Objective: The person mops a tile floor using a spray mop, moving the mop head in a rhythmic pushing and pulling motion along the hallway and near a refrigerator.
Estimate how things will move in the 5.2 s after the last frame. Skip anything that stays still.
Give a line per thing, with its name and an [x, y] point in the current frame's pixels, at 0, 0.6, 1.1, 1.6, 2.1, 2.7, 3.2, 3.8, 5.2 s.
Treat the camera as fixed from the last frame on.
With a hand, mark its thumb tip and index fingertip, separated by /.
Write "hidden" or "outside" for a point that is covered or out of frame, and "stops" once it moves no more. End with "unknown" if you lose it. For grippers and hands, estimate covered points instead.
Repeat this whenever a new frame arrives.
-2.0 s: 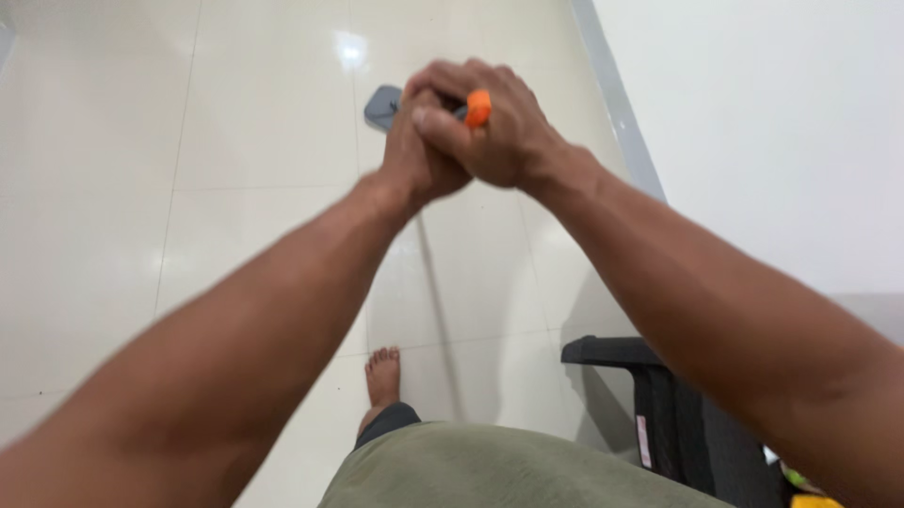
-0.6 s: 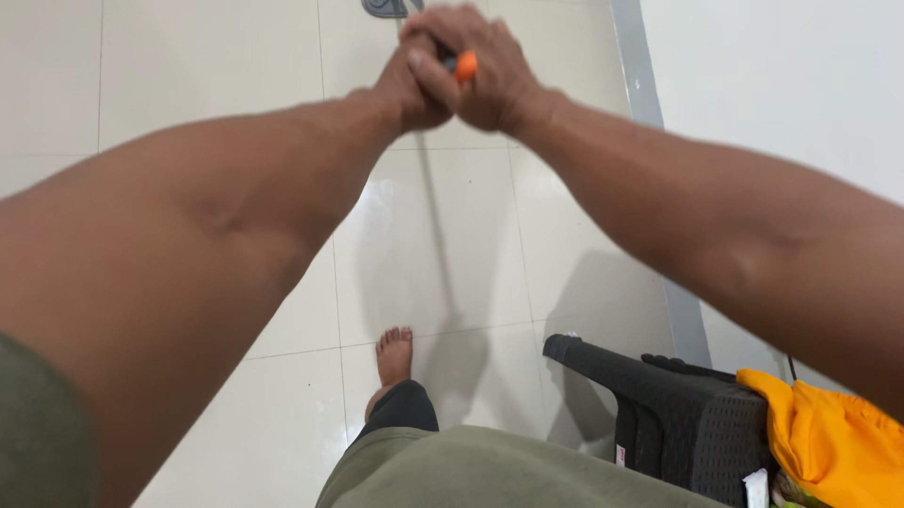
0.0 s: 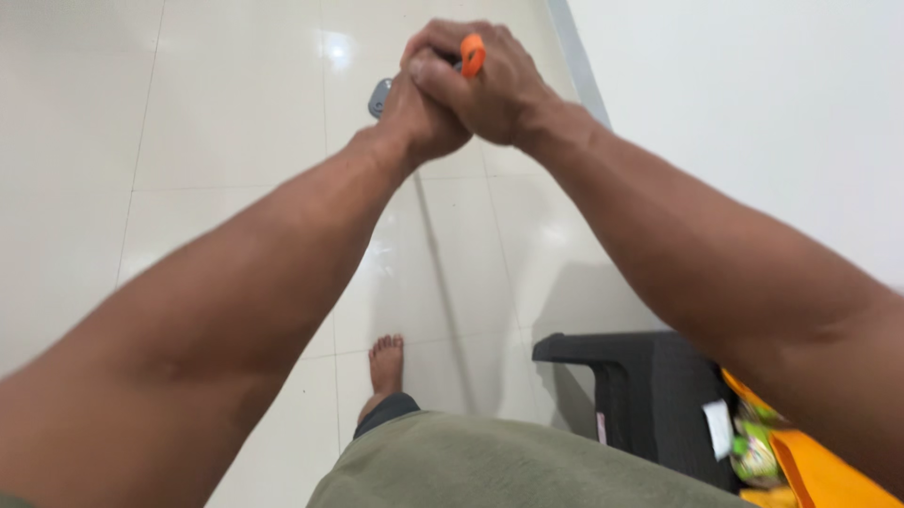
gray flat mop with orange loop: [381, 99] [393, 54] [379, 73] [373, 144] [410, 81] [381, 70] [360, 116] [363, 164] [390, 129]
left hand: [472, 96]/[472, 91] [477, 209]/[466, 200] [455, 197]/[452, 185] [459, 171]/[456, 149] [490, 140]/[488, 115] [451, 218]/[440, 209] [430, 230]/[430, 196] [463, 170]/[454, 154] [451, 208]/[452, 175]
right hand: [424, 68]/[414, 66] [409, 157]/[399, 119] [407, 179]/[394, 150] [405, 161]/[398, 153] [438, 112]/[429, 106] [378, 167]/[375, 134] [370, 221]/[365, 193] [406, 164]/[397, 156] [402, 197]/[396, 174]

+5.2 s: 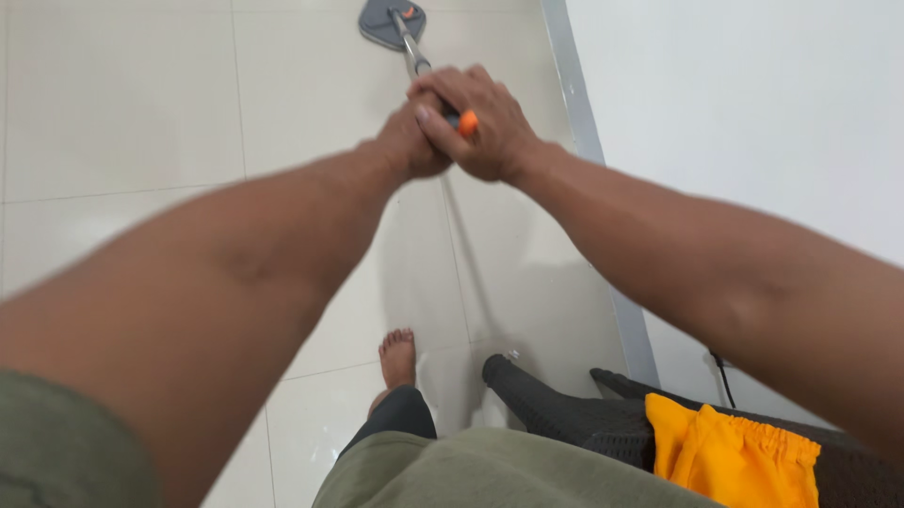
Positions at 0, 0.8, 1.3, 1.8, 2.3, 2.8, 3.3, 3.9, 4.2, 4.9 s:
gray flat mop with orange loop: [412, 49] [443, 10] outside [439, 11] [454, 34] [433, 28] [419, 26] [399, 48] [383, 27] [390, 3]
left hand: [469, 139]/[471, 105] [506, 112]/[501, 81] [535, 94]/[531, 80] [489, 112]/[484, 89] [510, 116]/[518, 96] [548, 106]/[541, 91] [515, 112]/[516, 96] [477, 126]/[485, 108] [491, 150]/[489, 129] [477, 111]/[482, 80]
right hand: [426, 118]/[419, 96] [462, 67]/[454, 53] [483, 22]/outside [452, 83]/[436, 57] [480, 90]/[467, 64] [490, 48]/[469, 26] [461, 80]/[447, 46] [428, 102]/[415, 69] [420, 110]/[403, 67] [423, 84]/[402, 60]

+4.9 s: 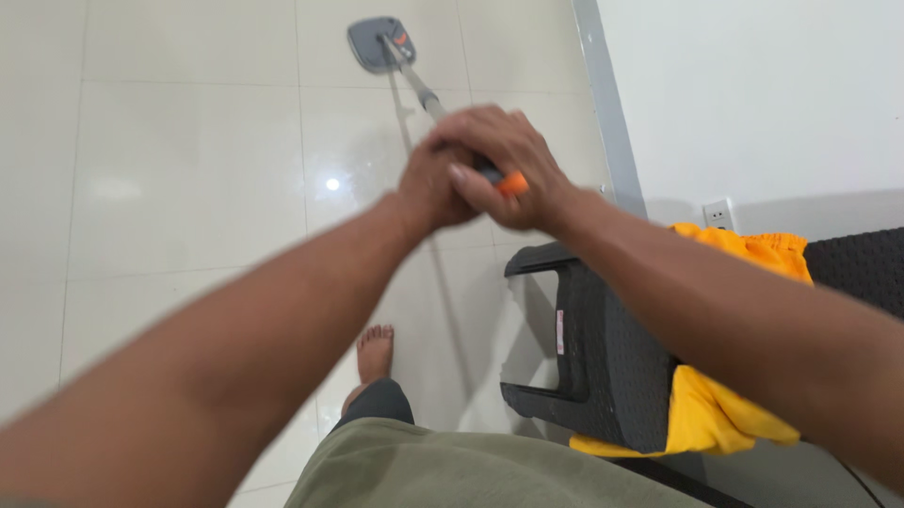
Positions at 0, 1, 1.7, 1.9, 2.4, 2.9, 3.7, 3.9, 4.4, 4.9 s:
gray flat mop with orange loop: [420, 87] [368, 156] [376, 94] [359, 58] [382, 106] [381, 111] [348, 102] [331, 120] [327, 124] [353, 48]
left hand: [503, 181]/[507, 151] [498, 241]/[484, 230] [464, 192]/[458, 161] [439, 118]/[443, 92] [453, 179]/[448, 149] [512, 198]/[497, 150] [415, 173]/[426, 147] [402, 176]/[411, 145] [430, 192]/[420, 168] [456, 184]/[453, 154]
right hand: [458, 176]/[434, 148] [382, 277]/[375, 189] [385, 188]/[383, 157] [359, 110]/[360, 80] [383, 177]/[385, 143] [402, 191]/[403, 148] [349, 186]/[349, 145] [328, 209]/[328, 160] [323, 205]/[321, 155] [373, 149]/[349, 123]

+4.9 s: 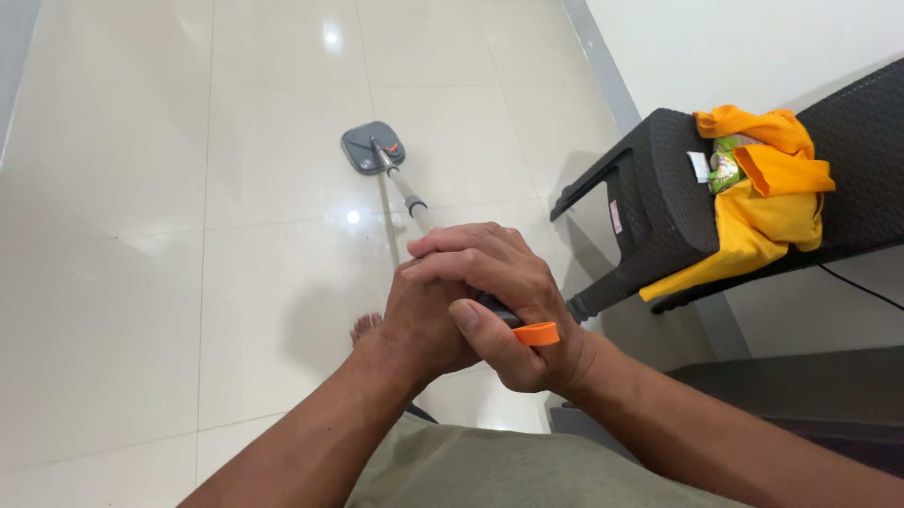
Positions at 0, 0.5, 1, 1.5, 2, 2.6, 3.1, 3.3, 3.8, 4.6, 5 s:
gray flat mop with orange loop: [405, 190] [382, 282] [374, 329] [395, 241] [385, 252] [370, 303] [366, 300] [378, 275] [356, 275] [309, 386] [326, 312]
left hand: [520, 302]/[512, 270] [474, 336]/[470, 314] [463, 356]/[459, 342] [484, 301]/[475, 294] [496, 359]/[493, 328] [434, 350]/[438, 332] [452, 345]/[455, 320] [460, 338]/[456, 322] [497, 378]/[496, 346] [412, 409]/[412, 393] [426, 370]/[427, 353]
right hand: [459, 315]/[417, 276] [443, 390]/[404, 359] [437, 424]/[395, 377] [447, 340]/[411, 290] [446, 404]/[400, 344] [410, 428]/[368, 390] [410, 418]/[375, 371] [421, 403]/[383, 359] [427, 431]/[377, 354] [374, 506]/[324, 460] [376, 451]/[338, 389]

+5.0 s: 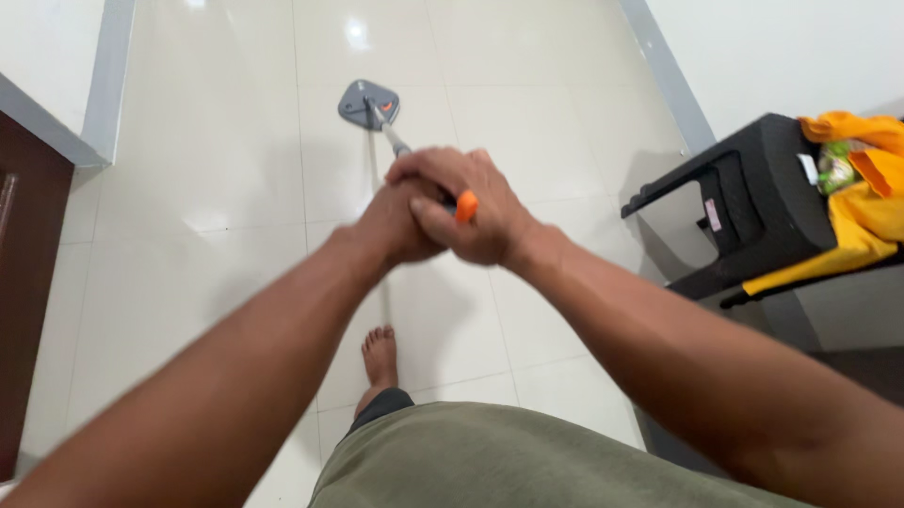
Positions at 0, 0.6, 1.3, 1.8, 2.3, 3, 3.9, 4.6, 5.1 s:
gray flat mop with orange loop: [391, 135] [403, 111] [376, 190] [369, 186] [373, 127] [355, 201] [367, 144] [375, 177] [343, 233]
left hand: [460, 221]/[461, 212] [491, 231]/[489, 213] [438, 255]/[437, 242] [444, 253]/[450, 235] [474, 228]/[472, 209] [440, 268]/[447, 246] [455, 237]/[454, 218] [476, 265]/[482, 239] [411, 288]/[419, 281]
right hand: [426, 209]/[400, 175] [446, 204]/[413, 163] [411, 261]/[384, 224] [414, 253]/[380, 218] [428, 220]/[388, 175] [410, 281]/[369, 243] [408, 231]/[376, 193] [427, 277]/[397, 237] [394, 332]/[356, 288]

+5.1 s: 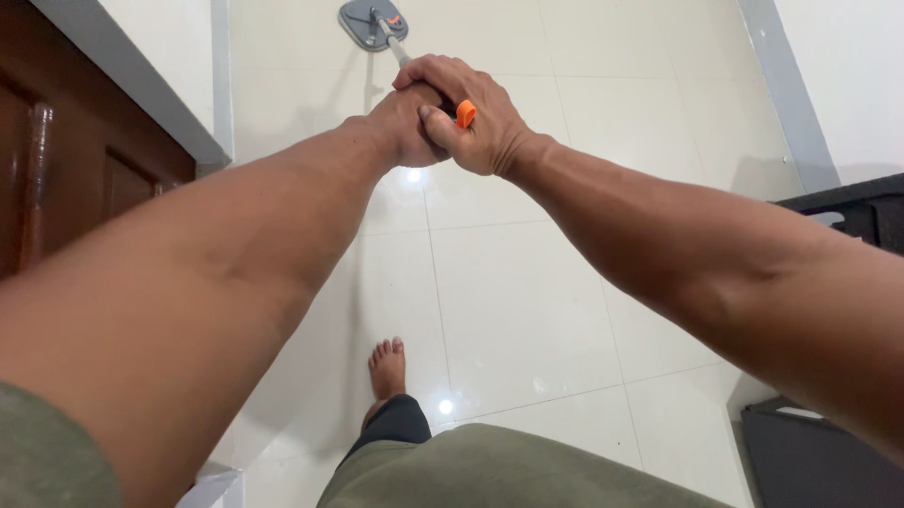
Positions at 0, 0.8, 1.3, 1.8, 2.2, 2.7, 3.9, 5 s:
gray flat mop with orange loop: [398, 52] outside outside [396, 24] [402, 24] outside [381, 44] [377, 6]
left hand: [444, 139]/[452, 136] [483, 106]/[487, 90] [487, 99]/[493, 81] [439, 116]/[443, 116] [460, 126]/[464, 104] [476, 127]/[481, 105] [439, 139]/[445, 130] [454, 147]/[456, 120]
right hand: [435, 125]/[406, 88] [452, 57]/[417, 18] [446, 70]/[412, 41] [434, 103]/[405, 63] [442, 94]/[409, 61] [449, 71]/[410, 35] [421, 131]/[386, 86] [420, 109]/[383, 78]

